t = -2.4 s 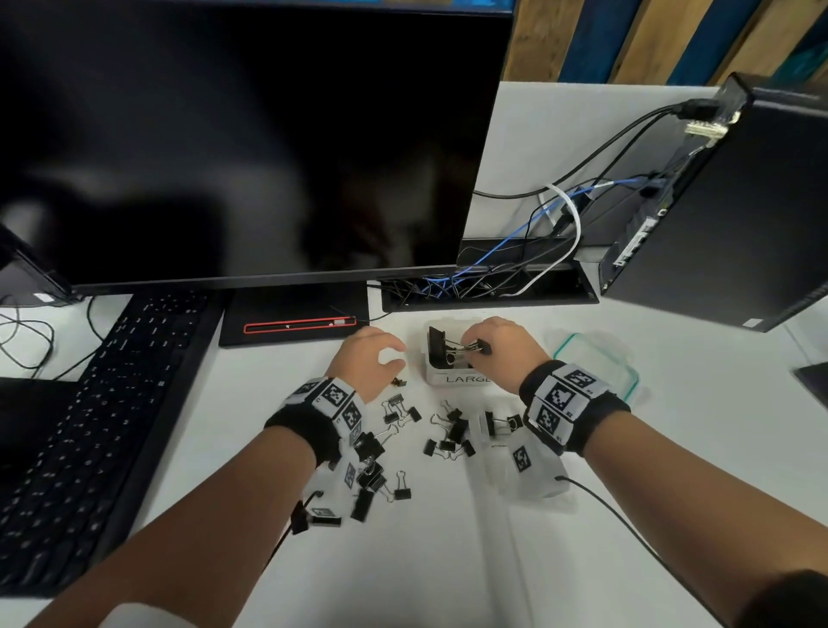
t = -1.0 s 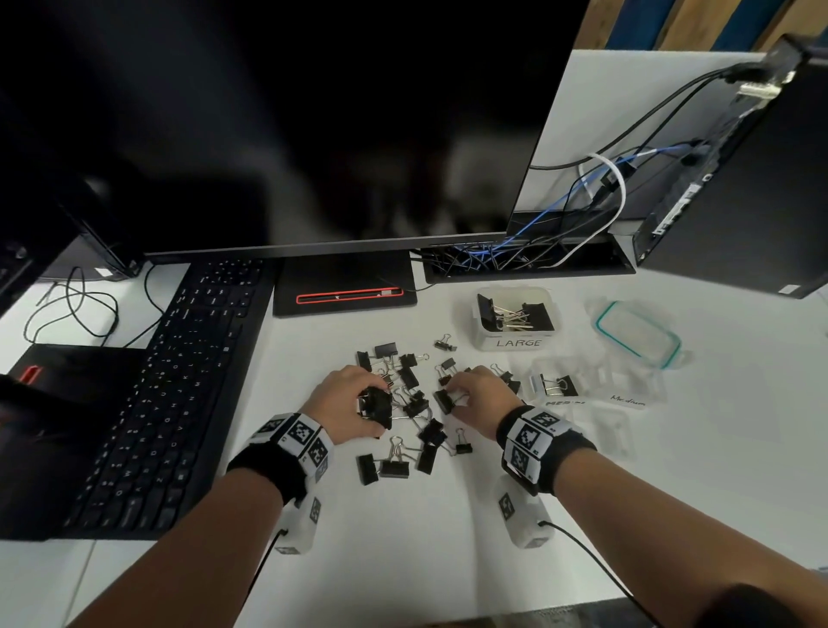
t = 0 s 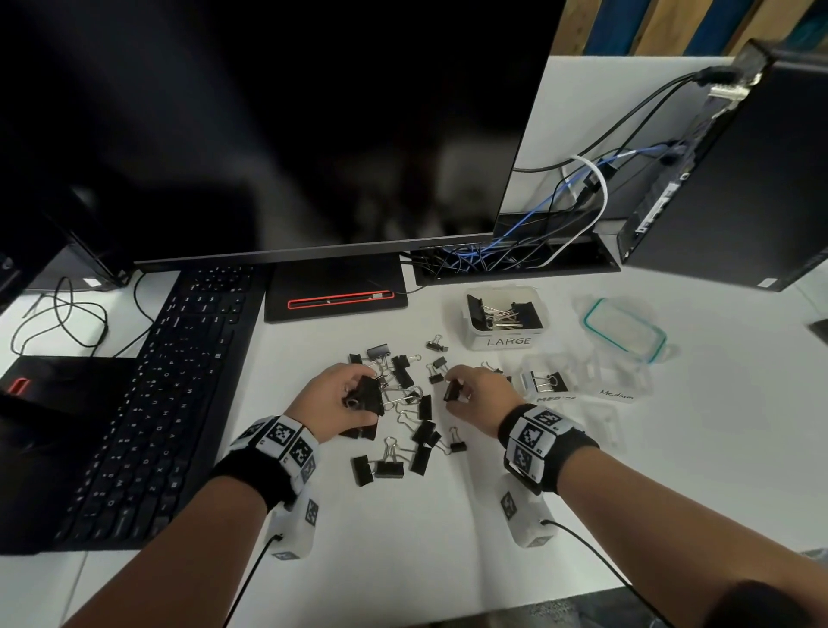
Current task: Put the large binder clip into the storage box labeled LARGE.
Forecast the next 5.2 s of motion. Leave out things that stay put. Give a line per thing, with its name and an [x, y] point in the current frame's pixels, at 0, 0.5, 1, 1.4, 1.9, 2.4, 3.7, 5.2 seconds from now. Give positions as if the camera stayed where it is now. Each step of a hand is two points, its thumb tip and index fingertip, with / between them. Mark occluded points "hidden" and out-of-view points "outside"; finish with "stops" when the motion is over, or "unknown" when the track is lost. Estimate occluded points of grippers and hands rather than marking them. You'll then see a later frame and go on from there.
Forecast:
large black binder clip: [366, 395] [401, 365] [455, 362] [474, 363] [477, 338] [484, 312] stops
medium black binder clip: [454, 390] [473, 368] [562, 360] [559, 376] [563, 385] stops
left hand: [376, 416]/[377, 374] [411, 384]/[405, 345] [468, 383]/[456, 343] [487, 384]/[475, 345] [488, 358]/[476, 320] [487, 328]/[484, 290] [478, 312]/[486, 300] [481, 311]/[474, 295]
right hand: [450, 400]/[446, 377] [471, 369]/[472, 374] [561, 353]/[561, 351] [556, 372]/[560, 370] [562, 361]/[552, 355] [548, 315]/[529, 297] [535, 331]/[514, 323] [539, 335]/[513, 312]

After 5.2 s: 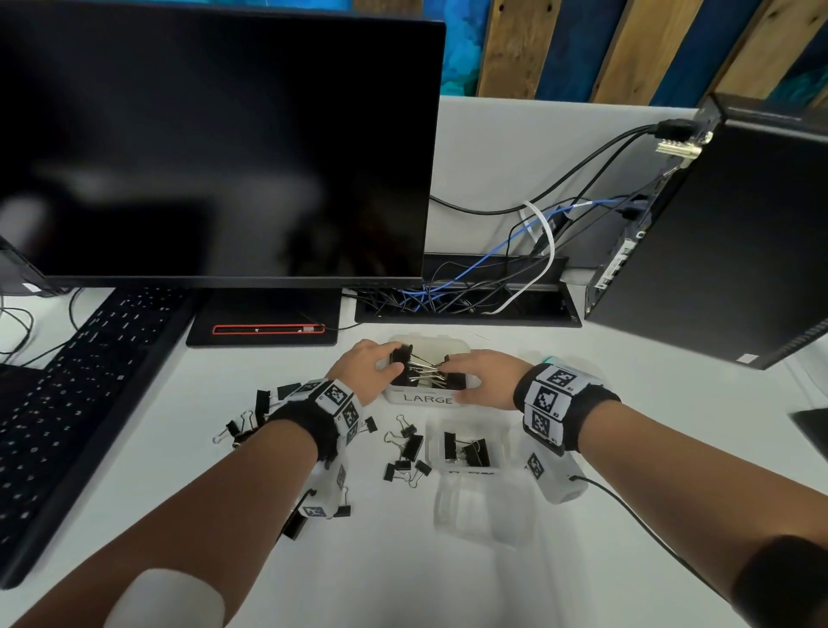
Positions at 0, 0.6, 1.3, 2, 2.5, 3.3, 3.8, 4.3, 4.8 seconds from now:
large black binder clip: [401, 357] [404, 359] [418, 364] [413, 365] [413, 367] [421, 365] [420, 366] stops
left hand: [399, 359]/[400, 341] [403, 352]/[403, 345] [427, 363]/[405, 368] [420, 360]/[420, 346] [431, 371]/[422, 362] [437, 369]/[431, 351] [437, 376]/[434, 353] [435, 377]/[434, 353] [430, 377]/[426, 345]
right hand: [456, 394]/[438, 364] [458, 373]/[442, 352] [466, 366]/[447, 350] [464, 371]/[446, 348] [461, 371]/[452, 338] [457, 392]/[458, 331] [457, 391]/[456, 332] [454, 394]/[454, 349] [451, 398]/[455, 347]

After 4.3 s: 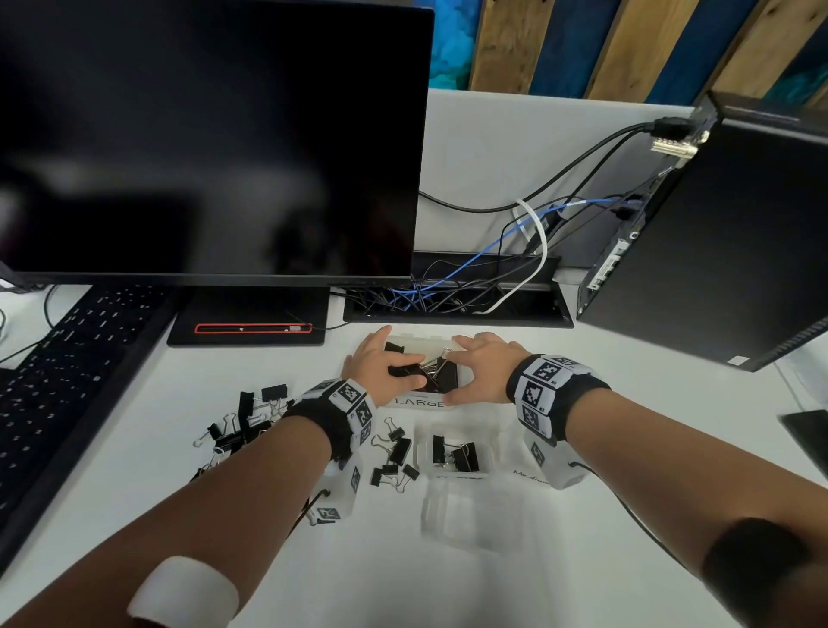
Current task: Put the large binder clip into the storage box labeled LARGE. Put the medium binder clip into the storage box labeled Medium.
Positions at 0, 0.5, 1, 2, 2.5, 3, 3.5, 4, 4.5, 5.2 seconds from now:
medium black binder clip: hidden hidden hidden [230, 476] [230, 476] [242, 475] [230, 487] [201, 483] [223, 488] [341, 502]
medium black binder clip: hidden hidden hidden [298, 466] [298, 466] [306, 466] [321, 471] [327, 473] [326, 468] [438, 488]
left hand: [424, 379]/[424, 354] [419, 379]/[416, 346] [381, 377]/[382, 351] [207, 471]/[232, 447] [221, 499]/[222, 445] [221, 480]/[213, 484] [208, 480]/[223, 452] [208, 459]/[214, 461] [228, 463]/[237, 452] [342, 478]/[347, 482]
right hand: [443, 397]/[444, 350] [440, 401]/[445, 348] [413, 393]/[416, 352] [324, 519]/[333, 480] [295, 490]/[316, 450] [303, 476]/[314, 445] [326, 468]/[330, 454] [330, 468]/[329, 457] [330, 462]/[331, 446] [449, 475]/[447, 475]

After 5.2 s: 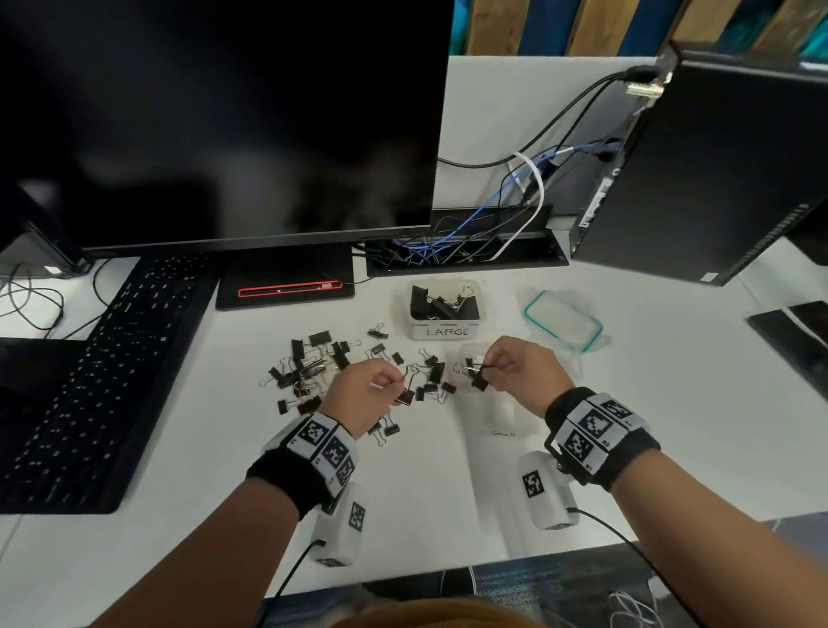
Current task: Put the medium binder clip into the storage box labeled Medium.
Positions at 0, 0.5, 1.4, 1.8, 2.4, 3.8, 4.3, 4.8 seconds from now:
medium black binder clip: [405, 396] [456, 390] [484, 357] [478, 369] [476, 362] [476, 362] hidden hidden
medium black binder clip: [479, 381] [521, 398] [529, 359] [527, 354] [512, 354] [489, 361] stops
left hand: [399, 385]/[406, 384] [451, 378]/[453, 380] [477, 330]/[479, 336] [475, 345]/[476, 357] [478, 380]/[467, 335] [476, 376]/[464, 329] [418, 362]/[423, 355] [308, 385]/[318, 365]
right hand: [485, 373]/[485, 369] [521, 388]/[526, 386] [530, 349]/[535, 349] [529, 345]/[535, 344] [510, 343]/[515, 343] [497, 360]/[489, 348] [453, 356]/[447, 341] [387, 385]/[384, 372]

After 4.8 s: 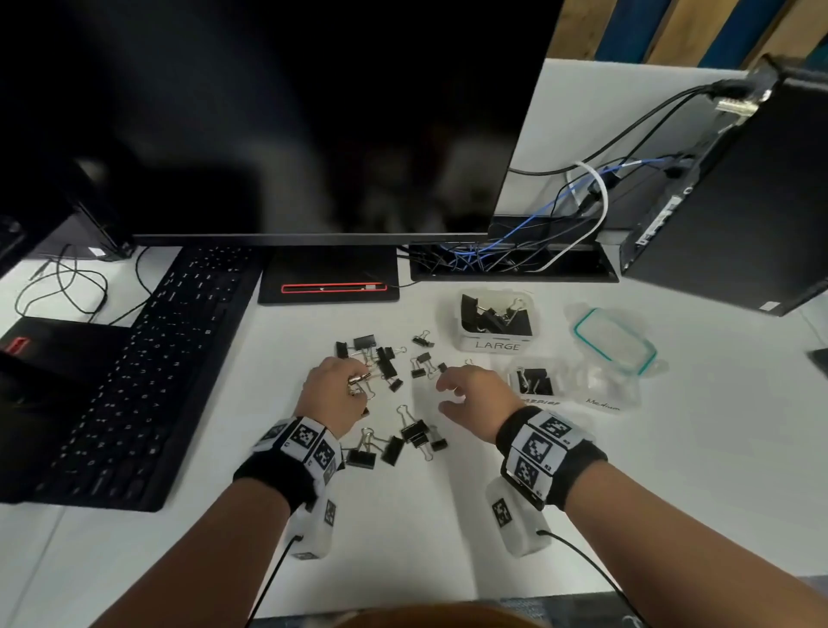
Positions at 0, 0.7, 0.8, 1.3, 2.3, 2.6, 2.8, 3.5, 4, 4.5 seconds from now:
medium black binder clip: hidden [352, 376] [346, 380] [342, 383] [369, 362] [420, 367] [468, 362] [559, 362] [572, 360] [599, 374]
medium black binder clip: [387, 366] [386, 365] [385, 360] [396, 367] [425, 371] [474, 362] [523, 360] [636, 376] [614, 393] [612, 397]
left hand: [357, 392]/[367, 371] [330, 379]/[340, 367] [318, 380]/[336, 366] [337, 390]/[345, 369] [371, 371]/[385, 347] [427, 378]/[438, 361] [475, 375]/[483, 344] [568, 379]/[568, 351] [571, 374]/[576, 348] [599, 384]/[603, 361]
right hand: [443, 400]/[437, 384] [395, 377]/[392, 364] [389, 370]/[393, 366] [407, 371]/[408, 369] [428, 375]/[428, 361] [470, 366]/[469, 354] [518, 365]/[517, 355] [637, 371]/[638, 370] [617, 386]/[609, 388] [646, 379]/[631, 365]

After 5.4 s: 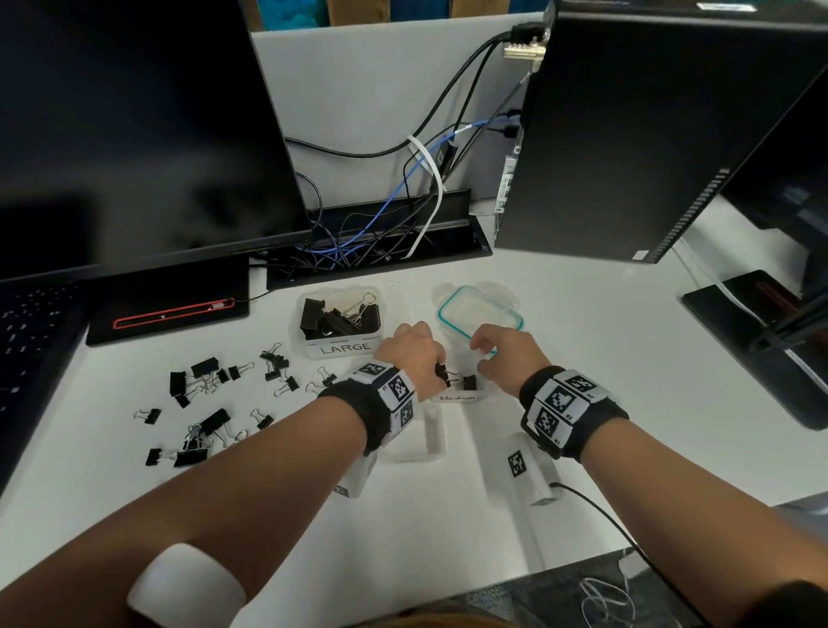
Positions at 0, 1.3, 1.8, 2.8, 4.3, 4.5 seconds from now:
small black binder clip: hidden hidden hidden [221, 484] [256, 467] [255, 464]
small black binder clip: hidden hidden [268, 475] [272, 476] [291, 464] [291, 464]
left hand: [444, 375]/[446, 356] [399, 383]/[406, 362] [254, 420]/[264, 406] [227, 485]/[238, 484] [264, 485]/[265, 438] [257, 477]/[264, 443]
right hand: [486, 362]/[473, 348] [458, 366]/[454, 353] [330, 417]/[325, 404] [278, 469]/[284, 462] [294, 463]/[296, 442] [295, 460]/[298, 441]

